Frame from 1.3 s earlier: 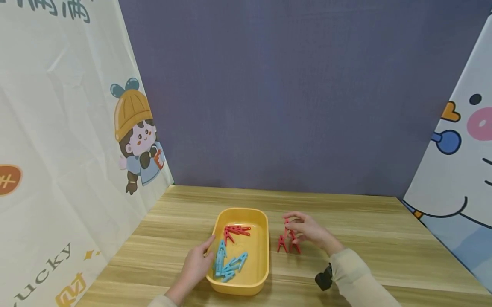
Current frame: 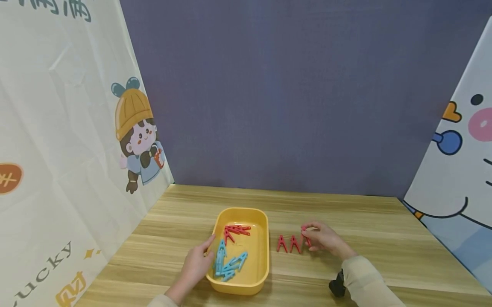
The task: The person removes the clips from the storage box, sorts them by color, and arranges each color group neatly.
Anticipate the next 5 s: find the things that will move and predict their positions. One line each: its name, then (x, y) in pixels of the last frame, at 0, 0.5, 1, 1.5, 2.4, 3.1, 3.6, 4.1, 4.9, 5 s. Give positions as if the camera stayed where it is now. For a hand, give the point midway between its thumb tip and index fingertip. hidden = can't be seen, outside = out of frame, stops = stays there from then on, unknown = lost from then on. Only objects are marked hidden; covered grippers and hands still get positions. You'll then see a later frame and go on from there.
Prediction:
right hand: (305, 231) (307, 234) (307, 241) (307, 242) (306, 243) (309, 229) (299, 214) (287, 205) (263, 198) (260, 198)

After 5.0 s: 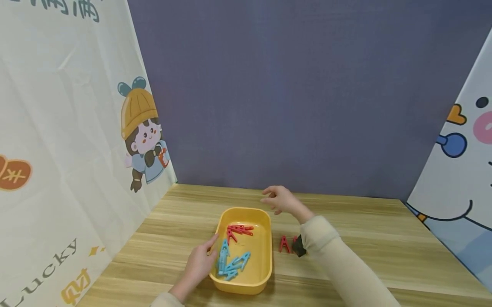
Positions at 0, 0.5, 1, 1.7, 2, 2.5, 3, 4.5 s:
red clothespin: (231, 236) (231, 236) (231, 236) (231, 236) (230, 235) (229, 236) (228, 239) (237, 215)
right hand: (263, 199) (248, 205) (238, 214) (231, 227) (231, 234) (230, 240) (228, 241) (237, 213)

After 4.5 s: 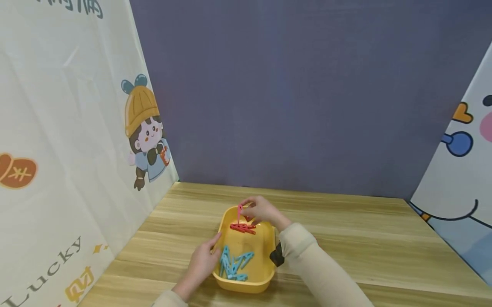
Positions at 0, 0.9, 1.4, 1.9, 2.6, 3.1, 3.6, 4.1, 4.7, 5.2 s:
red clothespin: (241, 213) (255, 204) (271, 193) (284, 193) (304, 194) (315, 198) (325, 208) (330, 219) (330, 229) (328, 238)
right hand: (241, 211) (254, 200) (272, 191) (284, 190) (306, 190) (318, 194) (328, 205) (333, 217) (333, 228) (330, 237)

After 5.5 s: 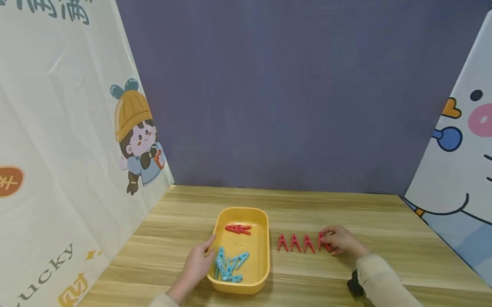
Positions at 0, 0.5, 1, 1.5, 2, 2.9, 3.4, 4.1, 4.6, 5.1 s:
right hand: (324, 240) (324, 242) (326, 231) (321, 220) (315, 211) (300, 200) (292, 197) (273, 199) (257, 204) (246, 211)

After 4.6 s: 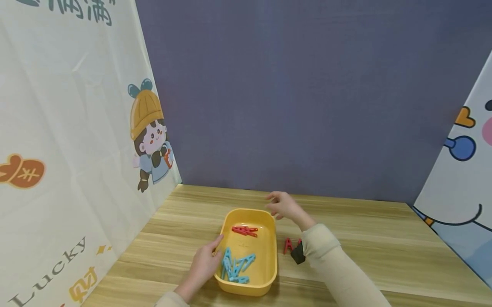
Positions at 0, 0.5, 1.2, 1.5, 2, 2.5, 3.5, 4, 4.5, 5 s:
red clothespin: (249, 230) (249, 230) (249, 230) (249, 230) (250, 233) (246, 233) (235, 226) (237, 223) (243, 218) (254, 214)
right hand: (267, 204) (256, 211) (243, 221) (242, 225) (246, 229) (246, 232) (232, 229) (234, 225) (242, 222) (254, 214)

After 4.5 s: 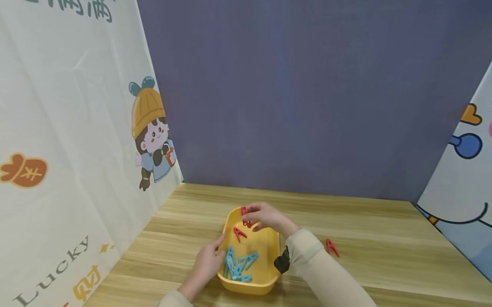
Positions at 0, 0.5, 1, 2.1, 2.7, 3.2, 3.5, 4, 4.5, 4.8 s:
red clothespin: (245, 217) (257, 212) (267, 208) (292, 205) (306, 207) (316, 210) (324, 212) (333, 217) (341, 224) (343, 227)
right hand: (244, 220) (257, 213) (269, 209) (296, 202) (310, 202) (319, 204) (326, 206) (337, 213) (345, 220) (348, 225)

